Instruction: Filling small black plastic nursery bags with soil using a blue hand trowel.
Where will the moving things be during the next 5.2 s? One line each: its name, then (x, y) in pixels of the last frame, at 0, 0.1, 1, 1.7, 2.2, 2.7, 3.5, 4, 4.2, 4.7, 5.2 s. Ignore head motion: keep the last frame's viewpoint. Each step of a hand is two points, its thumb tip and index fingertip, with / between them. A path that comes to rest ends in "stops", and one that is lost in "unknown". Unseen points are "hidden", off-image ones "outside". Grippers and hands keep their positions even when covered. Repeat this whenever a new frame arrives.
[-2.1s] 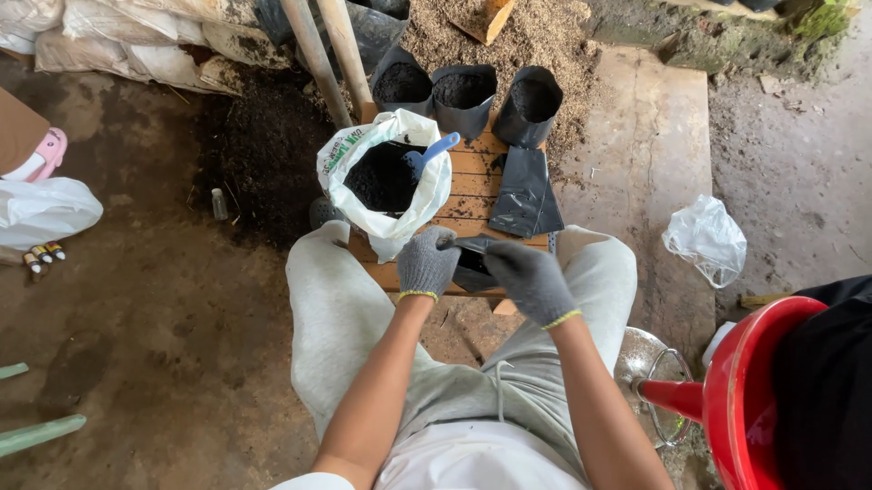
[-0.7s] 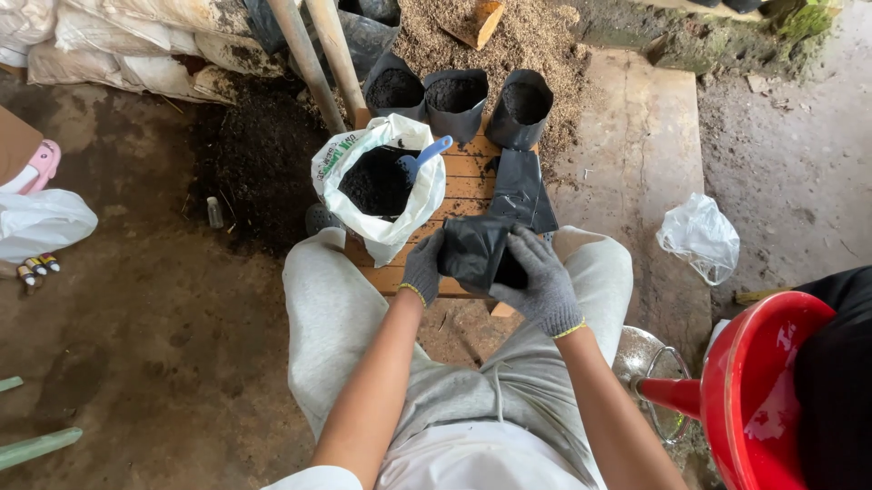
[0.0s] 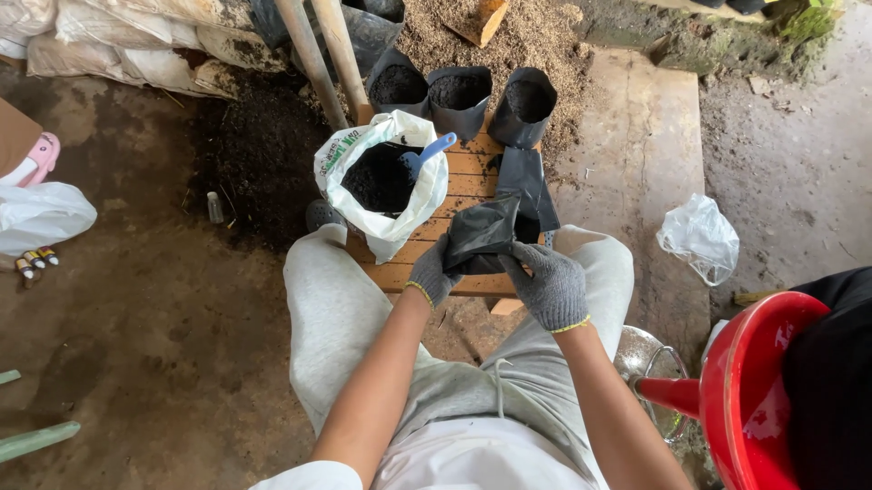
black plastic nursery bag: (485, 234) (485, 235) (503, 262) (470, 279) (450, 247) (441, 238) (444, 227) (444, 226) (443, 230) (446, 233) (442, 227)
blue hand trowel: (428, 152) (428, 152) (428, 152) (428, 152) (428, 152) (428, 152) (401, 148) (426, 147) (425, 156) (387, 153) (429, 150)
left hand: (445, 235)/(448, 244) (446, 234)/(449, 244) (453, 228)/(448, 231) (460, 247)/(463, 242) (437, 249)/(412, 226) (417, 249)/(407, 264) (424, 242)/(418, 249) (431, 237)/(421, 244) (433, 239)/(421, 245) (434, 241)/(426, 242) (430, 243)/(419, 249)
right hand: (505, 256)/(508, 251) (503, 259)/(510, 252) (505, 266)/(506, 259) (491, 264)/(503, 234) (483, 240)/(486, 234) (473, 200)/(483, 194) (385, 150)/(387, 146) (412, 131)/(424, 157) (415, 140)/(423, 164) (369, 153)/(375, 155) (414, 135)/(425, 152)

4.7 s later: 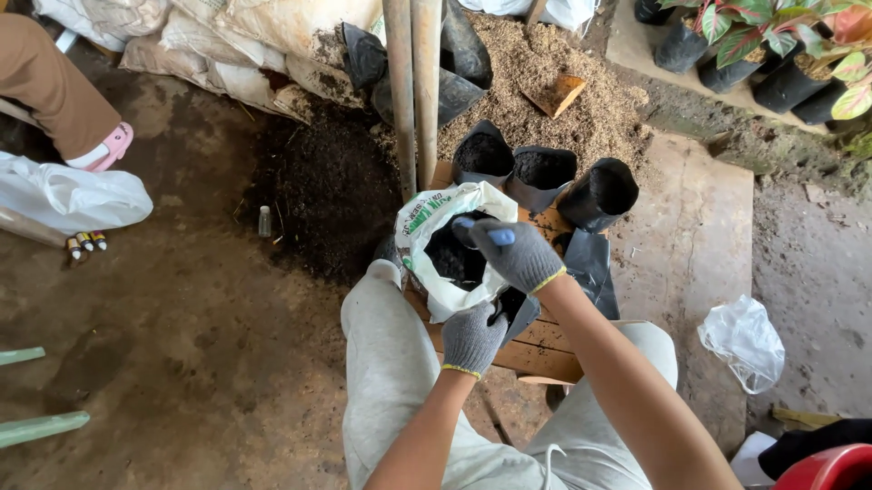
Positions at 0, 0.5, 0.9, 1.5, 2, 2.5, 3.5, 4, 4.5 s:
blue hand trowel: (484, 231) (509, 222) (518, 238) (481, 231) (494, 231) (497, 245) (534, 264) (577, 292) (592, 328)
left hand: (504, 317)/(493, 316) (501, 320)/(487, 324) (502, 319)/(492, 324) (510, 322)/(489, 327) (488, 319)/(482, 323) (510, 311)/(497, 316) (517, 326)/(503, 333) (516, 327)/(501, 333) (512, 324)/(497, 337)
right hand: (470, 232)/(472, 232) (499, 207)/(504, 224) (510, 225)/(507, 240) (473, 216)/(469, 225) (483, 220)/(480, 223) (490, 231)/(490, 243) (543, 256)/(537, 257) (610, 284)/(591, 283) (598, 316)/(590, 320)

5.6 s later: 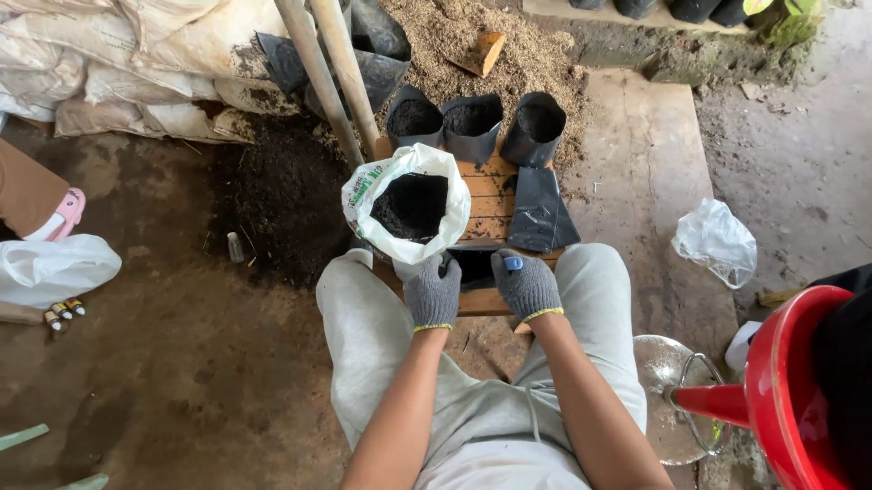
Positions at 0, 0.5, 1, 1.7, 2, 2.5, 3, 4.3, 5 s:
black plastic nursery bag: (474, 267) (488, 271) (498, 272) (484, 258) (483, 259) (489, 257) (485, 263) (486, 264) (493, 258)
blue hand trowel: (504, 267) (524, 258) (528, 258) (516, 258) (517, 251) (536, 244) (474, 210) (453, 192) (554, 234)
left hand: (456, 264)/(446, 266) (465, 269)/(456, 253) (497, 317)/(499, 283) (475, 275)/(472, 269) (469, 276)/(464, 271) (469, 273)/(464, 270) (469, 277)/(465, 278) (472, 275)/(467, 278) (475, 273)/(471, 270)
right hand: (493, 258)/(494, 261) (514, 249)/(515, 255) (515, 247)/(517, 252) (502, 249)/(506, 250) (505, 242)/(508, 242) (560, 220)/(540, 232) (503, 196)/(490, 207) (469, 171)/(458, 185) (599, 207)/(580, 219)

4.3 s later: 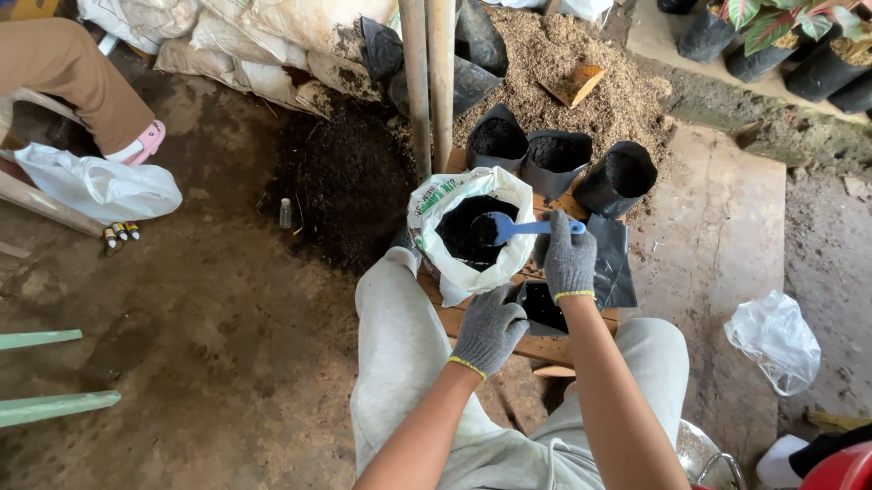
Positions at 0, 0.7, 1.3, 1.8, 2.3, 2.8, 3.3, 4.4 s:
blue hand trowel: (530, 227) (627, 299) (579, 310) (583, 302) (585, 311) (587, 315) stops
left hand: (524, 315)/(518, 317) (526, 312)/(523, 309) (527, 321)/(526, 318) (542, 326)/(529, 316) (554, 332)/(542, 317) (533, 306)/(518, 309) (520, 309)/(522, 303) (515, 309)/(517, 293)
right hand: (553, 211)/(537, 221) (685, 286)/(660, 292) (569, 304)/(565, 296) (585, 295)/(581, 290) (587, 295)/(578, 304) (588, 301)/(578, 304) (586, 300)/(578, 315) (594, 305)/(588, 306)

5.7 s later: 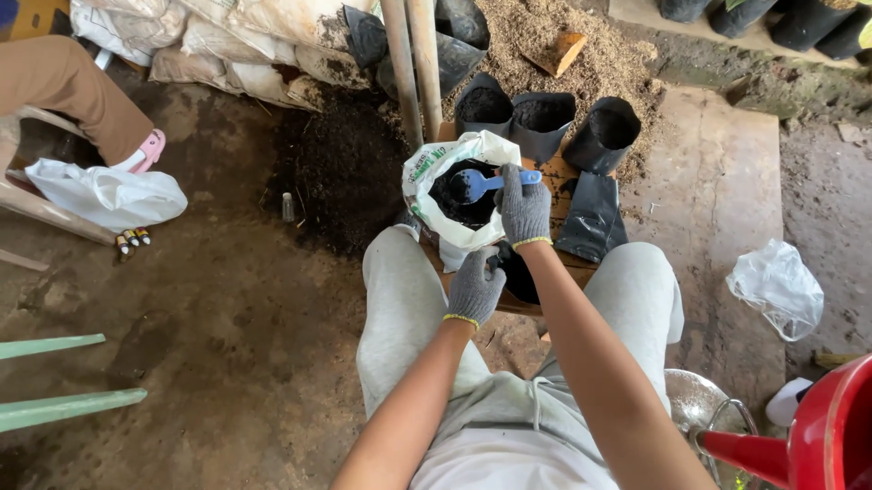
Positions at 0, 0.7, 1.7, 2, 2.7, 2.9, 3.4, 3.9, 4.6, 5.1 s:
black plastic nursery bag: (516, 274) (522, 280) (526, 269) (536, 267) (534, 266) (530, 271) (531, 270) (533, 274) (522, 282) (536, 275)
blue hand trowel: (496, 182) (508, 188) (531, 186) (591, 218) (576, 271) (564, 276) (567, 267) (542, 192) (495, 185) (523, 173)
left hand: (499, 270)/(495, 254) (497, 289)/(497, 261) (491, 267)/(491, 249) (500, 264)/(497, 244) (513, 266)/(501, 246) stops
right hand: (501, 166)/(490, 186) (516, 175)/(510, 186) (558, 171)/(544, 180) (628, 200)/(612, 209) (563, 264)/(564, 268) (561, 264)/(560, 261) (566, 258)/(563, 261) (565, 183)/(561, 187) (501, 167)/(496, 178) (539, 152)/(531, 168)

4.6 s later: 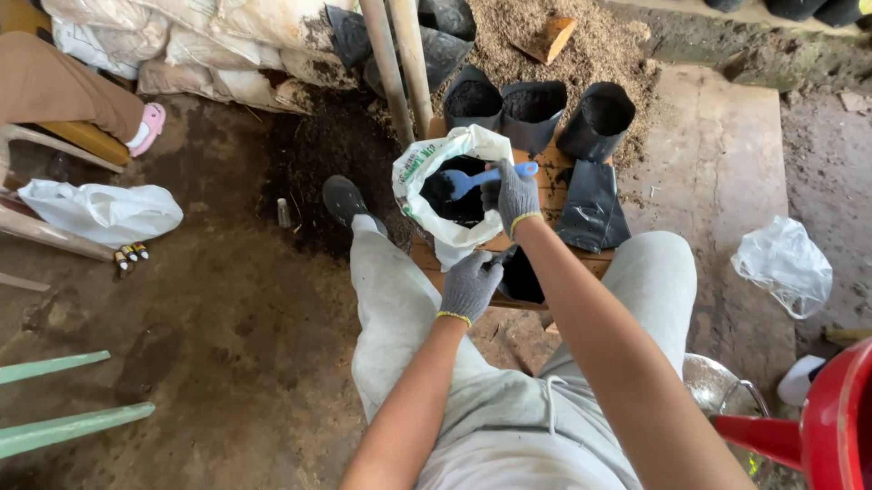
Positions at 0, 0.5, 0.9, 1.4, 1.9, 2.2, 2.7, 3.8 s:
black plastic nursery bag: (519, 275) (533, 267) (529, 266) (525, 262) (529, 258) (533, 264) (528, 263) (525, 268)
blue hand trowel: (485, 177) (512, 163) (585, 241) (545, 271) (573, 262) (565, 266) (555, 276) (563, 273)
right hand: (490, 158)/(487, 169) (528, 140)/(521, 157) (629, 225)/(607, 229) (535, 267)/(534, 256) (564, 258)/(560, 250) (562, 256)/(559, 252) (554, 258)/(555, 265) (566, 246)/(562, 267)

